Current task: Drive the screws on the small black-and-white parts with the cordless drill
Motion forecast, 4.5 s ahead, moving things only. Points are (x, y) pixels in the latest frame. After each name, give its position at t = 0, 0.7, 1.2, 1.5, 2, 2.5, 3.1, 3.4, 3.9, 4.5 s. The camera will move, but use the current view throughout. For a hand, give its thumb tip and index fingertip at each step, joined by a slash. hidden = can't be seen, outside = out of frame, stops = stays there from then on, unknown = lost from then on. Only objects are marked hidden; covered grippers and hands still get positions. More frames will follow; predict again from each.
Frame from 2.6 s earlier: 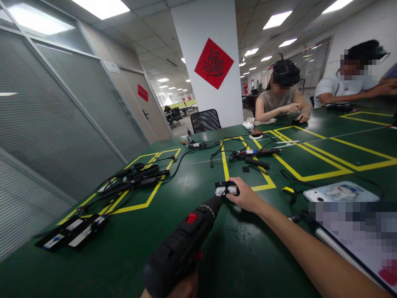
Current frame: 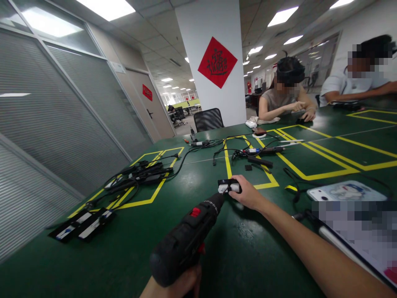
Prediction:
left hand: (197, 268)/(202, 256) (203, 266)/(203, 254) (202, 267)/(207, 246) (199, 267)/(205, 240) (200, 266)/(203, 252) (200, 267)/(203, 252) (198, 268)/(204, 251) (198, 268)/(201, 254) (200, 267)/(202, 253) (199, 267)/(206, 253)

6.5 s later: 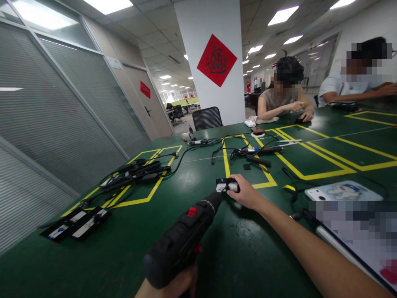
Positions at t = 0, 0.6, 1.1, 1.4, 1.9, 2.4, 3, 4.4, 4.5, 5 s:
left hand: (189, 264)/(199, 251) (194, 266)/(202, 246) (194, 267)/(201, 251) (197, 268)/(204, 253) (191, 267)/(198, 251) (196, 267)/(199, 254) (196, 268)/(202, 250) (198, 268)/(200, 254) (198, 269)/(201, 253) (196, 265)/(201, 237)

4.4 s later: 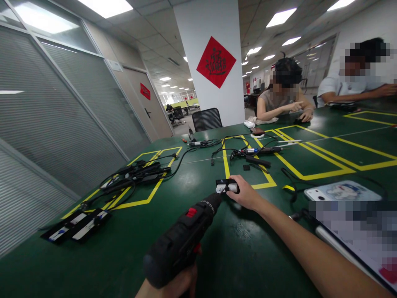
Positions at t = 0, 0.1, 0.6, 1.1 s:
left hand: (197, 269)/(200, 255) (198, 269)/(201, 254) (196, 266)/(201, 238) (194, 266)/(199, 253)

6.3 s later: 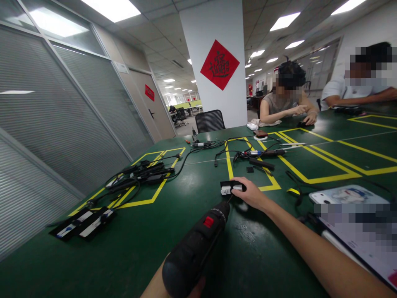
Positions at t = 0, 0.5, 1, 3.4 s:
black and red cordless drill: (198, 245) (198, 243) hidden (201, 226)
small black-and-white part: (231, 188) (232, 187) (233, 187) (227, 181)
right hand: (235, 191)/(232, 180) (235, 190)/(232, 180) (236, 189)/(232, 179) (230, 184)/(227, 175)

